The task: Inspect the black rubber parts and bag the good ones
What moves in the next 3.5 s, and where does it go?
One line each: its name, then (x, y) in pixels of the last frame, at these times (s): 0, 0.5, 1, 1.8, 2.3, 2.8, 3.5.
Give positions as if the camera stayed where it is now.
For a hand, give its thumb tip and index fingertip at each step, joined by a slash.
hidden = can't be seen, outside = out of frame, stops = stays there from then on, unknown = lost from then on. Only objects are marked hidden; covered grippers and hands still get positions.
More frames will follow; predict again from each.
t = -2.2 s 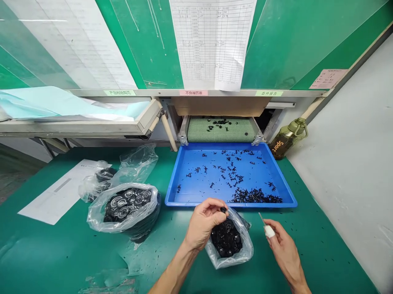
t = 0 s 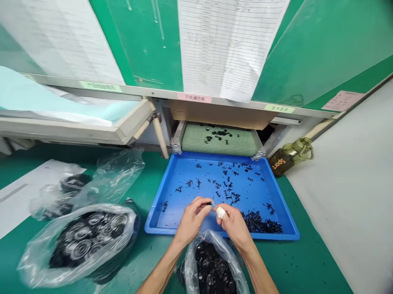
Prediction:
small black rubber part: hidden hidden (225, 203) (222, 230) (222, 227) (224, 228) (217, 215)
thin trimming tool: (216, 207) hidden hidden (229, 239) (229, 236) (230, 234) hidden
left hand: (210, 207)/(212, 204) (212, 208)/(210, 203) (217, 212)/(219, 207) (220, 234)/(220, 223) (222, 231)/(220, 222) (225, 235)/(221, 224) (219, 217)/(215, 212)
right hand: (222, 211)/(216, 214) (249, 172)/(247, 169) (231, 204)/(225, 201) (245, 252)/(228, 234) (242, 248)/(227, 234) (243, 247)/(228, 231) (230, 226)/(218, 217)

